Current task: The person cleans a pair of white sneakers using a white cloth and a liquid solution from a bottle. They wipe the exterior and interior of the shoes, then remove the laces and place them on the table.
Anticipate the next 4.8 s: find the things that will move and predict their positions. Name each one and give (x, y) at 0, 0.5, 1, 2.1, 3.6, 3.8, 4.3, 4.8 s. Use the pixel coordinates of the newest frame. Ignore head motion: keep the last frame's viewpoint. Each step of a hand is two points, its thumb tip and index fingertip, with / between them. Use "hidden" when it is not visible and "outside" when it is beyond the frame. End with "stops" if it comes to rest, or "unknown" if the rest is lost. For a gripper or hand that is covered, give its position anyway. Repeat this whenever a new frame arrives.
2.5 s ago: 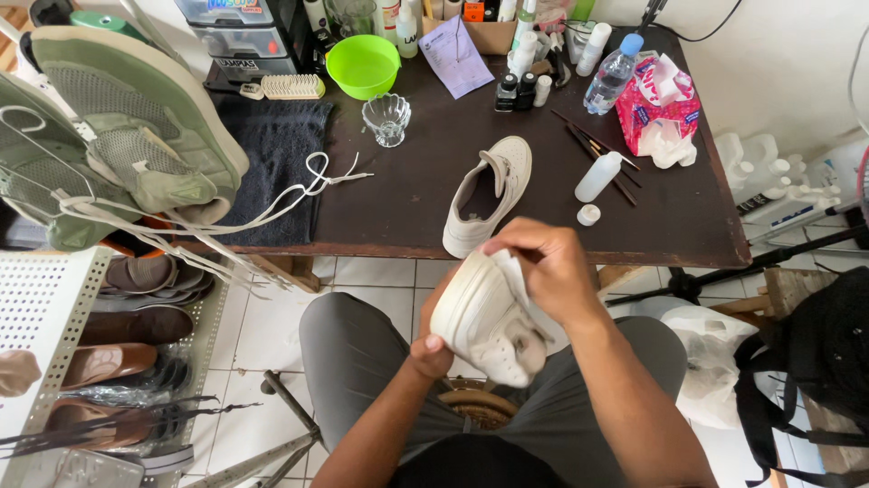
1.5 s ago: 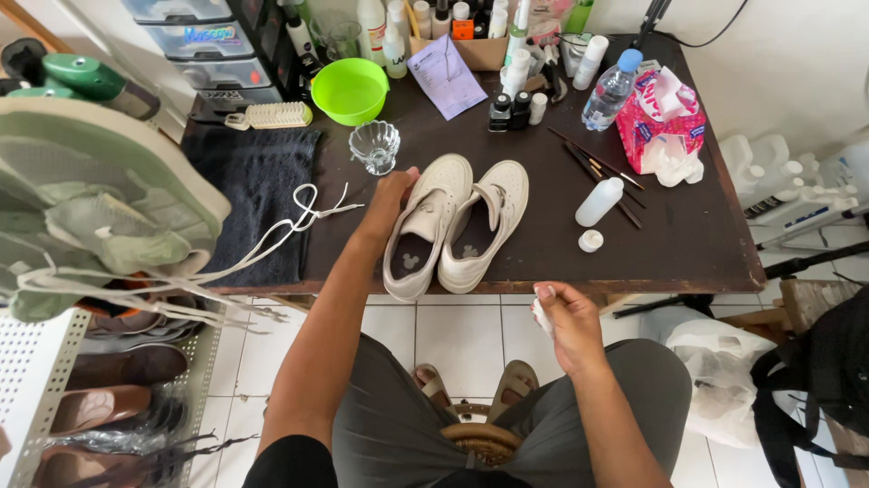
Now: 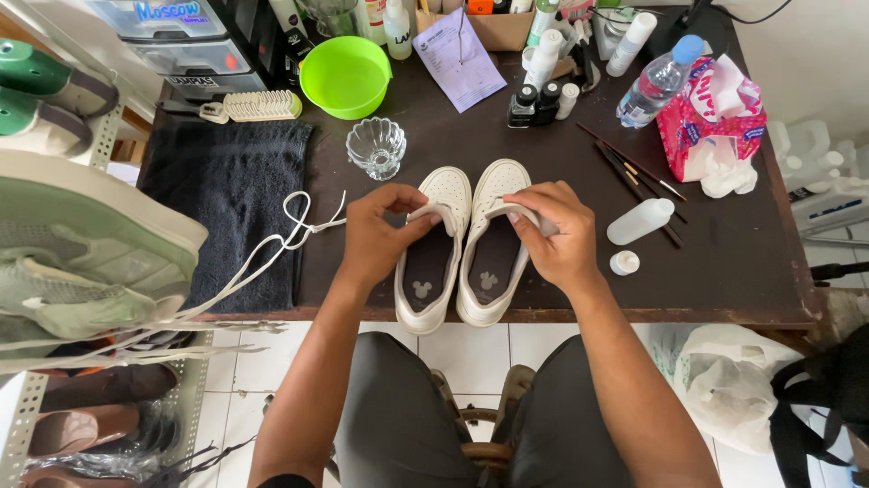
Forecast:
white sneaker: (433, 248) (432, 247) (433, 247) (457, 264) (456, 265) (449, 242) (443, 243) (414, 280)
white sneaker: (494, 241) (493, 241) (493, 242) (518, 262) (521, 265) (521, 265) (521, 265) (497, 277)
small white cloth: (546, 224) (527, 207) (528, 207) (556, 194) (559, 204) (569, 209) (579, 239) (583, 336)
left hand: (439, 218)/(427, 200) (448, 209)/(433, 206) (449, 209)/(433, 208) (463, 206)/(448, 220) (464, 229)/(449, 221) (453, 207)/(438, 198) (395, 249)/(394, 256) (454, 357)/(409, 304)
right hand: (511, 207)/(503, 199) (504, 207)/(508, 196) (501, 210)/(507, 200) (524, 205)/(538, 196) (592, 210)/(555, 187) (586, 210)/(570, 186) (587, 236)/(574, 219) (516, 302)/(531, 280)

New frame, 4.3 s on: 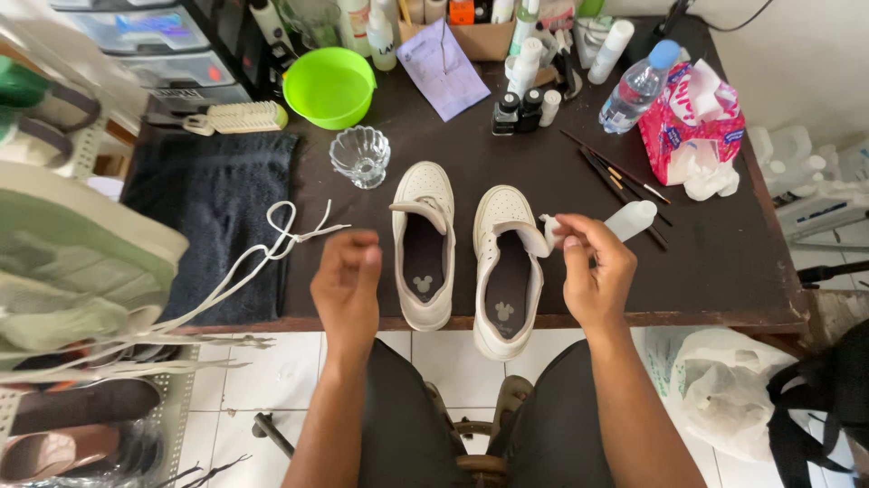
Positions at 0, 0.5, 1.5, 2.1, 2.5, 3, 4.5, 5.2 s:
white sneaker: (424, 244) (386, 318) hidden hidden hidden hidden hidden hidden
white sneaker: (506, 271) (483, 293) outside stops
small white cloth: (551, 230) (568, 381) stops
white shoelaces: (190, 314) (190, 314) (190, 314) (191, 274) (217, 283) (262, 302) (470, 339) (475, 333)
left hand: (375, 250)/(374, 257) (436, 361)/(388, 305) (235, 472)/outside (203, 317)/(151, 337) (220, 334)/(228, 325) (306, 439)/(324, 424) (451, 435)/(461, 431) (433, 415)/(445, 415)
right hand: (570, 236)/(557, 219) (500, 305)/(517, 283) (524, 387)/(524, 387) (547, 395)/(545, 395) (535, 392)/(532, 393) outside/(390, 400) (473, 460)/(479, 439) (500, 427)/(507, 429)

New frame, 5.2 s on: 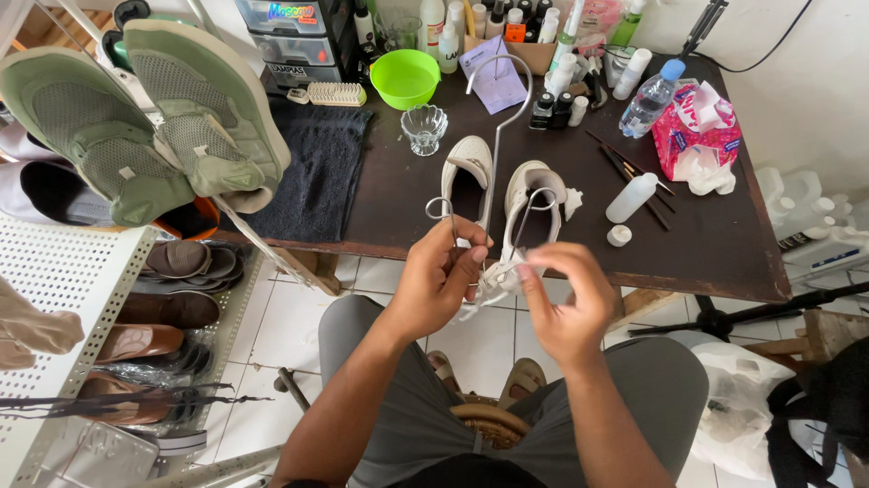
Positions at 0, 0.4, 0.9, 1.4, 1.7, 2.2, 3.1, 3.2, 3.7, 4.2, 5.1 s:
wire shoe hanger: (494, 190) (519, 210) (523, 225) (523, 224) (527, 266) (486, 208) (513, 246) (495, 253) (461, 244) (502, 263) (520, 265)
white shoelaces: (494, 281) (492, 287) (485, 305) (493, 297) (509, 313) (490, 294) (544, 243) (549, 231) (522, 261) (495, 290) (564, 278)
left hand: (475, 250)/(483, 249) (489, 269)/(496, 266) (489, 273)/(495, 273) (492, 277)/(500, 274) (493, 309)/(499, 291) (470, 262)/(471, 240) (470, 273)/(480, 266) (443, 268)/(458, 261) (403, 265)/(416, 258) (436, 272)/(449, 269) (469, 277)/(483, 271)
right hand: (520, 263)/(525, 260) (488, 304)/(492, 293) (488, 307)/(486, 307) (507, 289)/(516, 292) (550, 259)/(549, 249) (510, 308)/(526, 265) (586, 196)/(587, 207) (626, 184)/(612, 195) (584, 278)/(578, 276) (538, 259)/(541, 255) (596, 244)/(586, 248)

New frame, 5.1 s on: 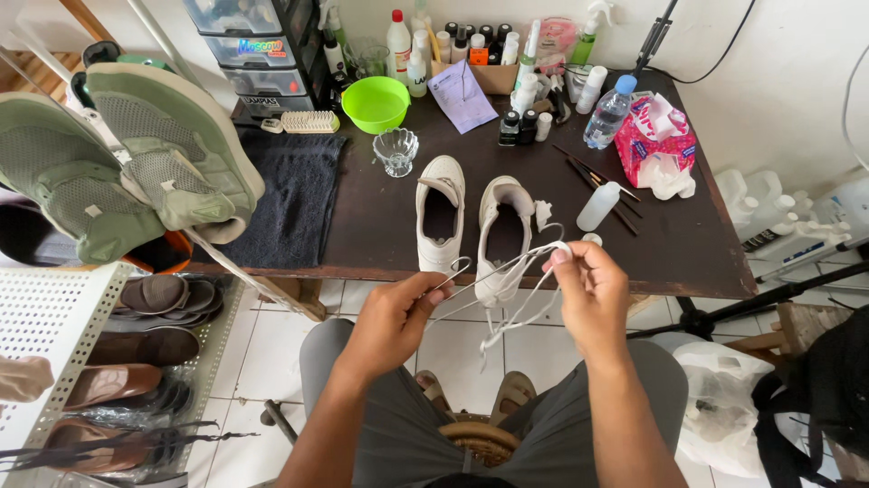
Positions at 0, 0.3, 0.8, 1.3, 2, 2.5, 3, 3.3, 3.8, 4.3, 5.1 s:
white sneaker: (440, 214) (440, 214) (440, 214) (440, 214) (440, 214) (440, 214) (436, 200) (406, 192) (366, 200) (349, 178) (313, 150)
wire shoe hanger: (486, 278) (469, 290) (450, 281) (443, 329) (15, 282) (3, 241) stops
white shoelaces: (527, 287) (517, 290) (516, 295) (521, 293) (513, 327) (526, 314) (568, 102) (524, 111) (474, 122) (464, 138) (494, 77)
left hand: (439, 292)/(452, 286) (417, 291)/(430, 282) (399, 290)/(413, 277) (400, 315)/(416, 306) outside (52, 352)/(99, 301) (463, 264)/(437, 234) (426, 253)/(401, 239) (373, 273)/(347, 259) (387, 252)/(336, 216) (273, 81)/(297, 120)
right hand: (560, 253)/(552, 257) (543, 267)/(541, 270) (537, 266)/(530, 269) (550, 255)/(543, 251) (529, 309)/(523, 313) (541, 283)/(533, 282) outside unknown

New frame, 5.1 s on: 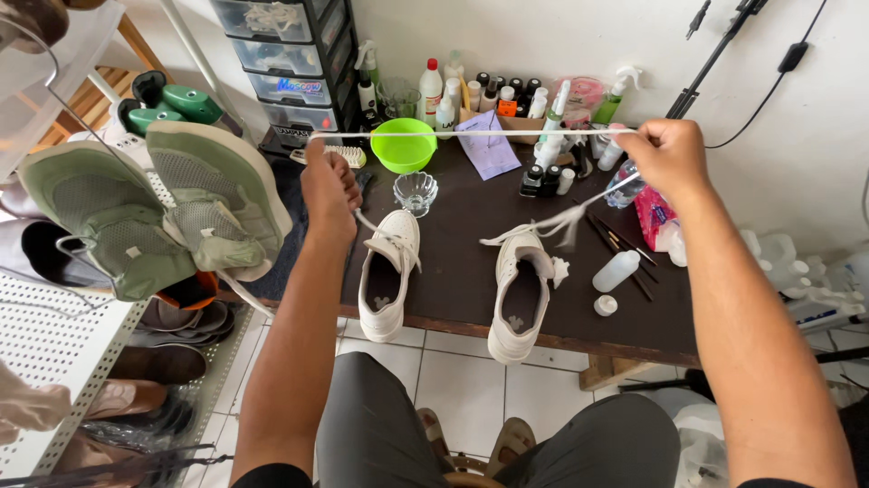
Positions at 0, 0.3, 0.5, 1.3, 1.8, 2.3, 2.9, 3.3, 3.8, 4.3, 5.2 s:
white shoelaces: (530, 149) (544, 154) (545, 187) (476, 226) (469, 225) (481, 248) (487, 244) (490, 244) (491, 243) (497, 246) (489, 242)
left hand: (318, 138)/(337, 175) (299, 152)/(326, 176) (413, 173)/(420, 184) (474, 206)/(472, 177) (466, 219)/(461, 178) (483, 226)/(481, 208) (492, 230)/(492, 222) (491, 236)/(492, 233) (495, 238)/(497, 233) (499, 236)/(500, 233) (506, 217)/(499, 210)
right hand: (623, 138)/(629, 154) (637, 127)/(638, 169) (604, 110)/(585, 157) (510, 277)/(492, 288) (489, 220)/(494, 211) (495, 219)/(492, 206) (498, 227)/(500, 218) (495, 235)/(493, 232) (505, 231)/(498, 231) (514, 231)/(508, 231) (565, 162)/(551, 175)

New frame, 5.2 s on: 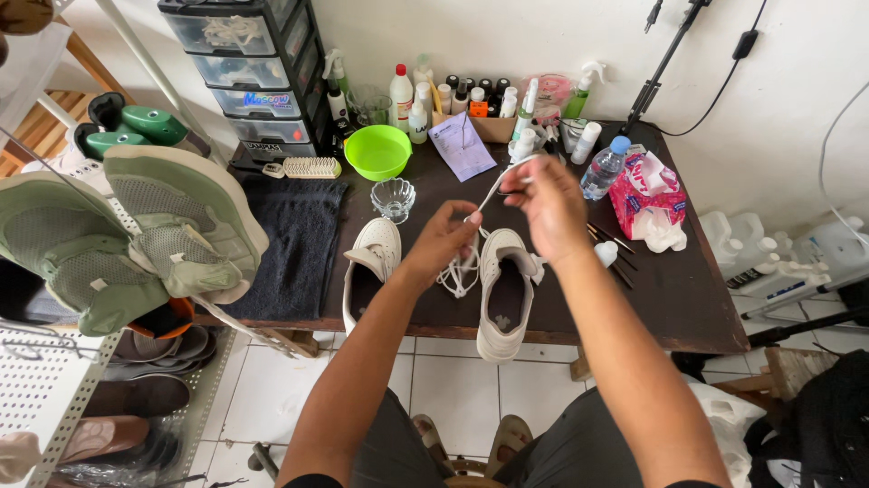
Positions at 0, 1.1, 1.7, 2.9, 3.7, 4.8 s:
small white cloth: (536, 268) (536, 268) (536, 268) hidden (530, 286) (539, 274)
white shoelaces: (468, 244) (473, 200) (480, 211) (459, 242) stops
left hand: (484, 218)/(476, 211) (439, 179)/(446, 190) (439, 146)/(446, 158) (488, 281)/(466, 276) (473, 283)/(455, 297) (468, 291)/(474, 284)

